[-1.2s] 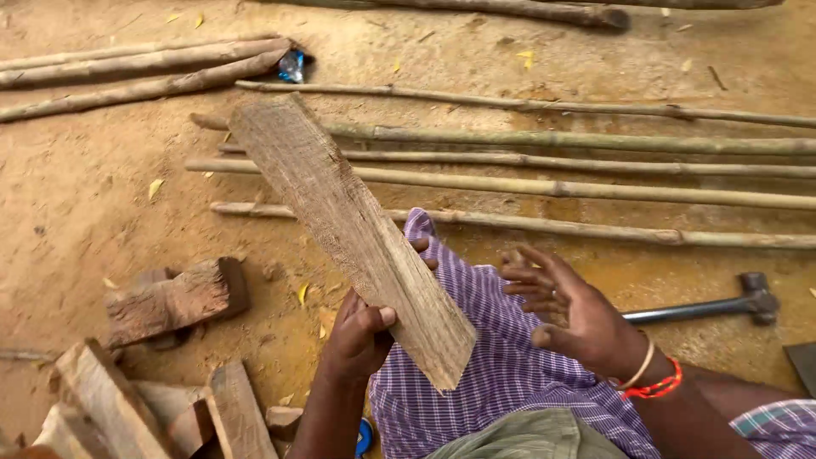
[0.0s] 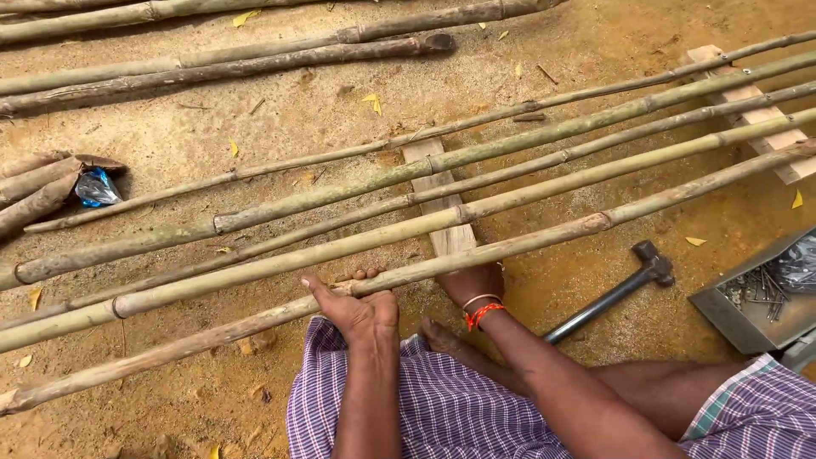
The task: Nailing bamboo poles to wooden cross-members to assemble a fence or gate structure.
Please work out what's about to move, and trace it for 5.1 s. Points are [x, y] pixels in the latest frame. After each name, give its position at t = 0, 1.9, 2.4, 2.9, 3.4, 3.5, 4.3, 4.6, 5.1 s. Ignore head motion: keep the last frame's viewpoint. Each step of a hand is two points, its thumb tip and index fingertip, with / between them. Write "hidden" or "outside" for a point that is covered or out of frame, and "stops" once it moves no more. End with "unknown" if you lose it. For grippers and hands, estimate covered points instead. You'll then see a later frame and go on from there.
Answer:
weathered wooden plank: [441, 207] [436, 186] stops
blue tape measure: hidden hidden [487, 318] [496, 318] [511, 302] [530, 293] [516, 335] [511, 332] [504, 327]
brownish bamboo pole: [427, 269] [621, 216] stops
right hand: [435, 274]/[471, 249] [504, 358]/[491, 354] [495, 306]/[477, 305] [497, 328]/[491, 320] [529, 302]/[516, 295] [538, 301]/[524, 287] [517, 320]/[514, 316] [494, 321]/[495, 326] [537, 312]/[533, 316]

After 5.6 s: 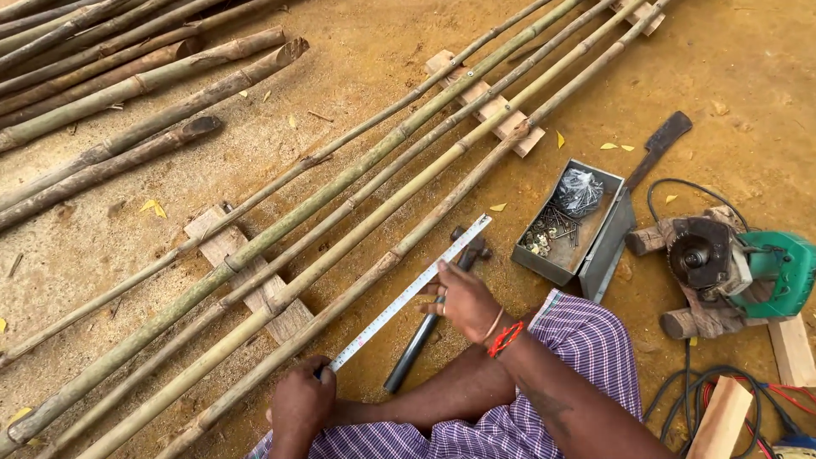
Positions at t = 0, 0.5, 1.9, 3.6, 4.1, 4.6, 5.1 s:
blue tape measure: [321, 374] [281, 378] [262, 387] hidden hidden hidden hidden
left hand: [328, 371]/[328, 366] [289, 373]/[281, 371] [268, 382]/[261, 385] unknown
right hand: [441, 267]/[425, 270] [461, 207]/[458, 214] [461, 192]/[450, 195] [563, 223]/[554, 223] [546, 226]/[544, 221] [532, 226]/[537, 225] [549, 222]/[556, 214]

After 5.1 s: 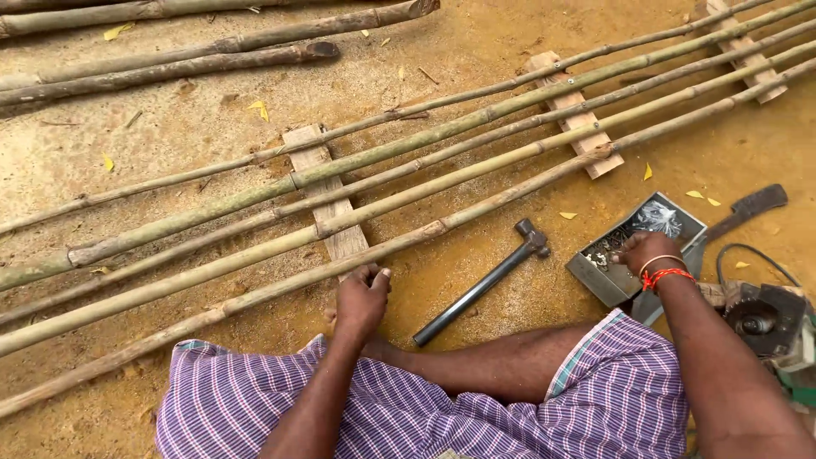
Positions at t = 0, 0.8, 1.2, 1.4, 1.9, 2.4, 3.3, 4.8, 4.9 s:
metal hammer: [479, 286] [479, 286] [479, 286] [479, 286] [479, 286] [479, 286] [479, 286] [515, 300] [478, 311]
nail with washer: hidden [630, 255] [639, 260] [639, 260] [426, 308] [430, 308] [435, 312] [339, 254] [341, 257]
left hand: [383, 267]/[385, 274] [428, 296]/[427, 302] [424, 300]/[421, 306] [424, 301]/[422, 305] [421, 306]/[428, 309] [422, 302]/[426, 304] [422, 335]/[428, 328] [349, 260]/[350, 257] [349, 262]/[350, 257]
right hand: [611, 260]/[620, 255] [633, 254]/[637, 261] [642, 258]/[647, 266] [637, 254]/[636, 266] [429, 309]/[434, 318] [435, 313]/[432, 284] [438, 308]/[417, 293] [489, 321]/[487, 317] [467, 328]/[461, 334]

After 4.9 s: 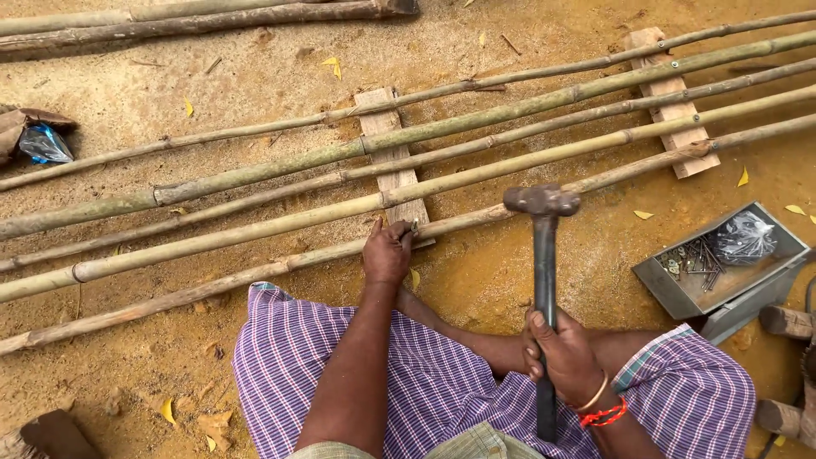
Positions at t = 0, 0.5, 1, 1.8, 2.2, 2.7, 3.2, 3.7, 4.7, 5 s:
metal hammer: [544, 300] [456, 297] [473, 310] [470, 316] [677, 294] [659, 256] [503, 283] [486, 293] [502, 306] [502, 306]
left hand: [411, 232]/[412, 228] [411, 233]/[414, 235] [395, 241]/[399, 231] [369, 255]/[361, 237] [371, 274]/[364, 253] [367, 266]/[362, 253] [373, 255]/[362, 250] [366, 254]/[358, 246] [392, 247]/[382, 249] [398, 248]/[386, 248]
right hand: [535, 315]/[526, 320] [461, 308]/[474, 320] [472, 310]/[478, 326] [470, 312]/[473, 325] [572, 320]/[553, 298] [576, 335]/[545, 298] [499, 304]/[499, 317] [486, 305]/[487, 326] [704, 247]/[709, 251] [703, 254]/[708, 255]

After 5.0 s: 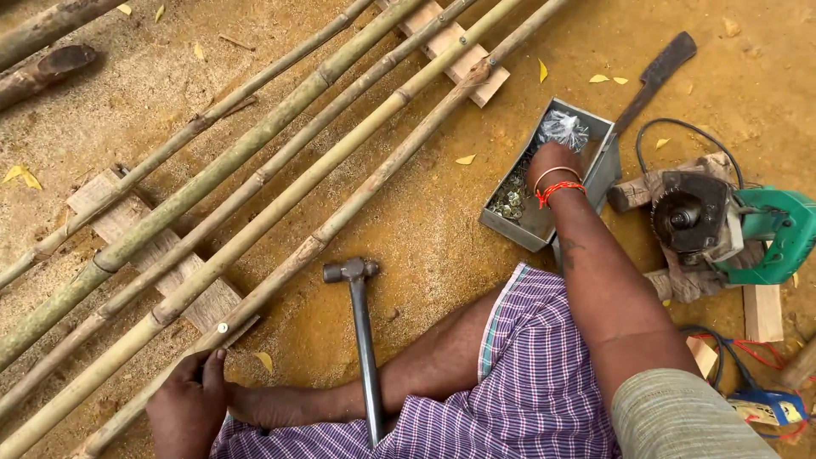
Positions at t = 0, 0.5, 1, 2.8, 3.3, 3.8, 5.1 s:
left hand: [218, 353]/[210, 356] [223, 347]/[215, 352] [222, 349]/[213, 353] [226, 329]/[242, 320] unknown
right hand: [539, 170]/[545, 167] [533, 168]/[537, 164] [531, 178]/[536, 169] [255, 315]/[254, 325] [262, 314]/[264, 317] [279, 299]/[282, 295] [305, 330]/[293, 331]

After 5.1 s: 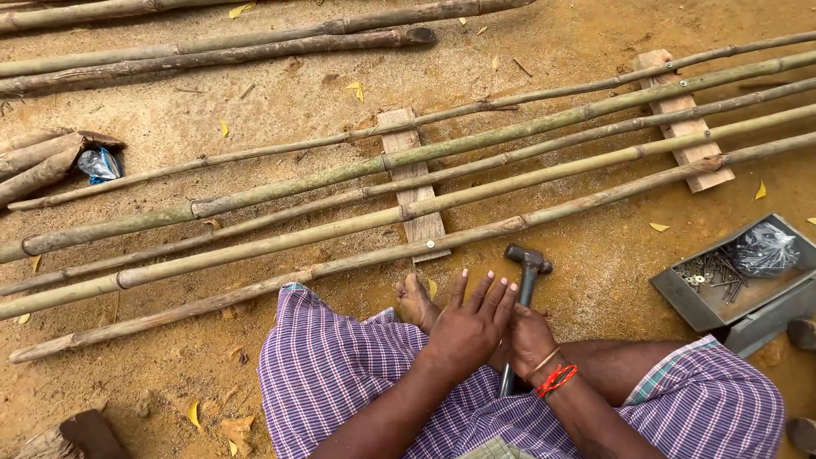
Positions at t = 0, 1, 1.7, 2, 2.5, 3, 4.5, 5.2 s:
metal hammer: [522, 306] [505, 223] [480, 224] [485, 232] [614, 121] [518, 188] [492, 298] [490, 310]
left hand: [495, 323]/[508, 284] [428, 204]/[427, 206] [425, 209]/[427, 213] [407, 213]/[404, 196] [373, 232]/[356, 219] [378, 232]/[358, 211] [368, 232]/[348, 214] [376, 234]/[366, 239]
right hand: [501, 306]/[486, 303] [519, 270]/[505, 287] [480, 258]/[481, 277] [498, 270]/[493, 285] [592, 220]/[557, 223] [535, 231]/[518, 246] [505, 294]/[495, 322] [725, 273]/[723, 275]

